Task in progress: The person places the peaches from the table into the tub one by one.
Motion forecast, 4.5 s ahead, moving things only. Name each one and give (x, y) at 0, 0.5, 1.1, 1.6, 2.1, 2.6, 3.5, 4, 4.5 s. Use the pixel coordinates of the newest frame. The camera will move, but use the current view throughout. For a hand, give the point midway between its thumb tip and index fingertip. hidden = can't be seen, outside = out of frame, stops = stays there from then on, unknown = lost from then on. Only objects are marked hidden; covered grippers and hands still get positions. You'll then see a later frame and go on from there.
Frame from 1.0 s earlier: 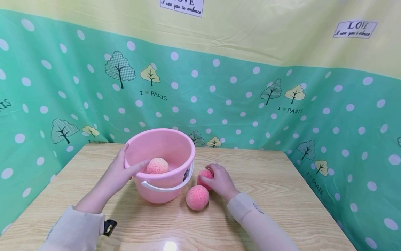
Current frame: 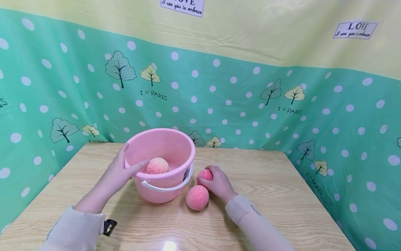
pink peach: (206, 179) (205, 179) (206, 179) (205, 179) (205, 178) (206, 177) (208, 174) (209, 173) (210, 171)
right hand: (198, 174) (198, 176) (197, 176) (197, 176) (198, 175) (198, 174) (200, 170) (201, 168) (202, 167)

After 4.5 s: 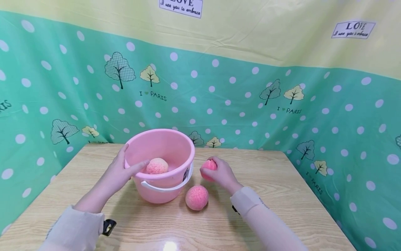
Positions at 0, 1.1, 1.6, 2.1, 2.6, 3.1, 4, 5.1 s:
pink peach: (210, 171) (211, 164) (211, 161) (212, 159) (211, 158) (211, 155) (211, 153) (210, 148)
right hand: (201, 167) (203, 160) (203, 156) (203, 154) (203, 152) (202, 151) (202, 149) (201, 143)

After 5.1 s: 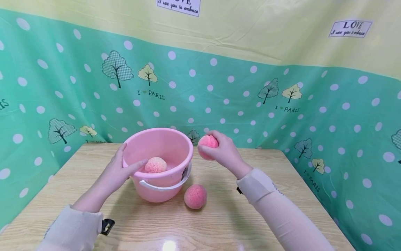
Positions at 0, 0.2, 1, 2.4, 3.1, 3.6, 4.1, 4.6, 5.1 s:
pink peach: (208, 147) (208, 146) (204, 145) (195, 145) (190, 144) (187, 144) (183, 143) (179, 144) (176, 145)
right hand: (199, 141) (199, 140) (196, 140) (186, 140) (181, 139) (178, 139) (174, 138) (170, 138) (166, 138)

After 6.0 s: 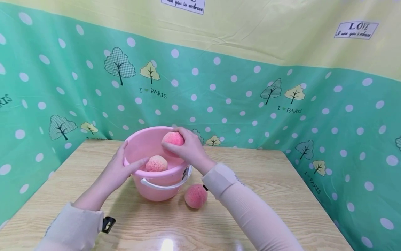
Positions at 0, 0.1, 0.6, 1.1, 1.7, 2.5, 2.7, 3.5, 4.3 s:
pink peach: (173, 144) (173, 144) (170, 143) (167, 143) (167, 145) (174, 166) stops
right hand: (163, 136) (163, 136) (161, 137) (158, 141) (157, 142) (161, 140) (163, 139) (172, 141) (178, 144)

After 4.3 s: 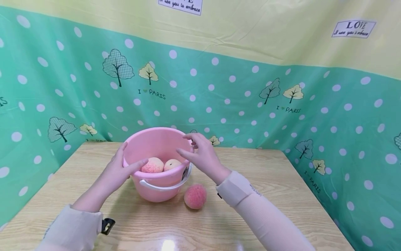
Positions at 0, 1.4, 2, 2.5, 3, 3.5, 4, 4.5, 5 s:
right hand: (176, 145) (186, 153) (187, 157) (187, 161) (190, 165) (190, 170) (189, 174) (188, 177) (188, 180)

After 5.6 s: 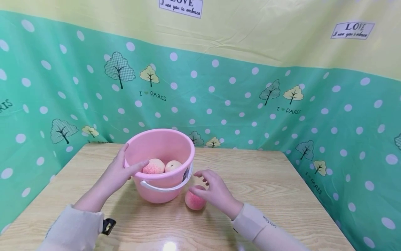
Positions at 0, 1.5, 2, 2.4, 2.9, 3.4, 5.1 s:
right hand: (188, 184) (188, 191) (187, 192) (186, 193) (185, 194) (183, 196) (182, 197)

